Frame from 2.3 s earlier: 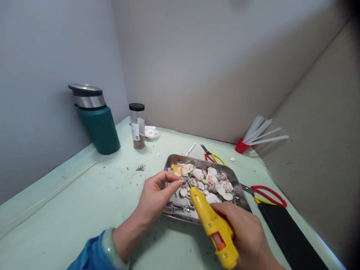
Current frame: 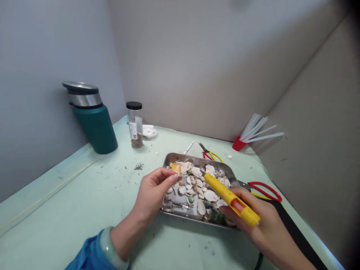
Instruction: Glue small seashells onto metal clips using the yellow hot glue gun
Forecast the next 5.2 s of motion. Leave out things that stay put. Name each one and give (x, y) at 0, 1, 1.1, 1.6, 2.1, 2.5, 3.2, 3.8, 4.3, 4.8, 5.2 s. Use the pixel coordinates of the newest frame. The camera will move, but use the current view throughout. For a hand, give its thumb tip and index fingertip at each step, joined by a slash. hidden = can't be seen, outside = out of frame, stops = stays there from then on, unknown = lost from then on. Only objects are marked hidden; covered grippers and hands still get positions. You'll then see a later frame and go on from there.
yellow hot glue gun: (231, 200) (221, 208) (222, 211) (212, 195) stops
small metal clip: (179, 175) (179, 177) (180, 177) (178, 176) (181, 178) (185, 184) (187, 186) (188, 187) (188, 187) (189, 187) (190, 191)
small white seashell: hidden hidden hidden hidden (202, 170) (198, 173) (196, 178) (193, 185) (193, 190) stops
left hand: (179, 175)/(177, 178) (180, 177)/(177, 179) (180, 177)/(176, 179) (179, 177)/(176, 178) (180, 178)/(178, 181) (181, 184)/(183, 187) (184, 186)/(186, 190) (185, 189)/(187, 191) (187, 189)/(188, 191) (186, 189)/(187, 190) (189, 195)/(192, 185)
right hand: (223, 207)/(224, 201) (225, 194)/(222, 189) (218, 187)/(217, 187) (200, 181)/(200, 175) (204, 166)/(198, 177) (204, 173)/(200, 172) (195, 181)/(194, 176) (193, 180)/(195, 191) (190, 181)/(199, 198) (190, 182)/(198, 199) (192, 178)/(194, 196)

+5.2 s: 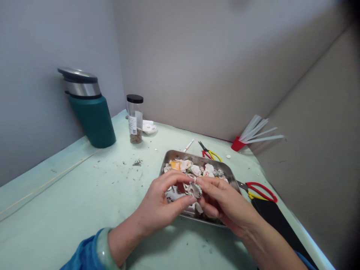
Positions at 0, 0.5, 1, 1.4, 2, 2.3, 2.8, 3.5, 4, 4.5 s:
left hand: (192, 195)/(195, 185) (191, 193)/(190, 190) (193, 196)/(193, 192) (192, 193)/(195, 189) (192, 192)/(195, 189) (190, 189)/(193, 185) (190, 187)/(192, 183) (188, 187)/(190, 183) (188, 189)/(193, 183) (188, 190)/(192, 182)
right hand: (195, 178)/(197, 195) (204, 181)/(196, 178) (201, 195)/(189, 183) (200, 194)/(192, 183) (199, 195)/(192, 184) (198, 196)/(194, 176) (199, 192)/(191, 185) stops

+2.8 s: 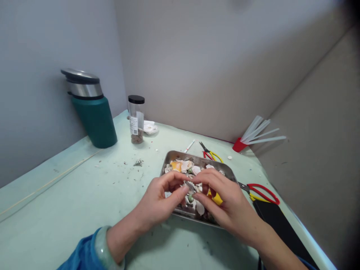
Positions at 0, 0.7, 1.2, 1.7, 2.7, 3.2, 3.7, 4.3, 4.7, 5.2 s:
left hand: (190, 187)/(192, 183) (188, 187)/(190, 183) (188, 189)/(193, 183) (188, 190)/(192, 182) (187, 189)/(192, 185) (187, 190)/(191, 182) (187, 190)/(191, 183) (191, 187)/(190, 181) (193, 191)/(189, 182) (194, 194)/(189, 185)

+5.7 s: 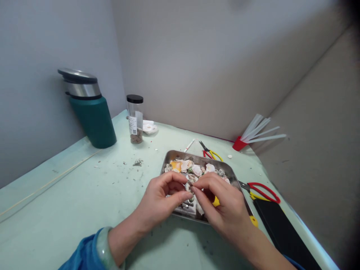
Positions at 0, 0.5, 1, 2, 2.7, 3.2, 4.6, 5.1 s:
left hand: (192, 194)/(187, 185) (191, 187)/(191, 183) (191, 188)/(192, 186) (191, 188)/(191, 188) (190, 187)/(191, 187) (190, 186)/(190, 186) (190, 184)/(189, 179) (192, 187)/(189, 182)
right hand: (198, 189)/(196, 193) (198, 194)/(192, 176) (198, 194)/(191, 181) (196, 196)/(192, 183) (195, 195)/(194, 186) (194, 195)/(194, 186) (194, 190)/(190, 178) (193, 193)/(189, 180)

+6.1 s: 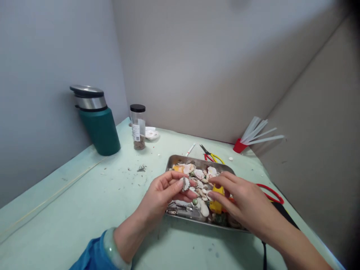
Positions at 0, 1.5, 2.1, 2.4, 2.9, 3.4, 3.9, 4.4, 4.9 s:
yellow hot glue gun: (218, 200) (231, 195) (226, 199) stops
small metal clip: (184, 184) (181, 177) (183, 179) stops
left hand: (187, 180)/(189, 178) (182, 174)/(182, 174) (184, 175)/(183, 174) stops
right hand: (213, 193)/(209, 186) (230, 216)/(207, 206) (222, 217)/(203, 208) (221, 216)/(203, 207) (222, 219)/(203, 209) (221, 220)/(204, 211) (222, 216)/(204, 208) stops

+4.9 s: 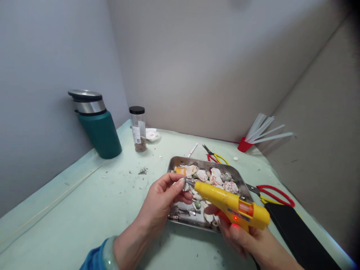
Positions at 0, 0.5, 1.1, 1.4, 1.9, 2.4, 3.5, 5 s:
yellow hot glue gun: (232, 205) (232, 204) (231, 204) (230, 205) (230, 205) (230, 207) (241, 192) (237, 214)
small metal clip: (185, 182) (185, 183) (185, 182) (186, 183) (184, 183) (184, 184) (201, 201) (203, 208)
small white seashell: (186, 185) (186, 185) (186, 185) (186, 186) (185, 186) (185, 187) (200, 201) (204, 210)
left hand: (187, 181)/(185, 180) (188, 180)/(184, 180) (186, 179)/(184, 179) (187, 180)/(184, 179) (185, 180)/(185, 179) (185, 179)/(186, 179) (201, 204)/(203, 201) (204, 203)/(207, 206)
right hand: (228, 225)/(208, 213) (228, 223)/(208, 213) (226, 223)/(209, 213) (225, 223)/(210, 213) (225, 225)/(206, 213) (225, 226)/(209, 215) (218, 202)/(217, 188) (210, 211)/(212, 208)

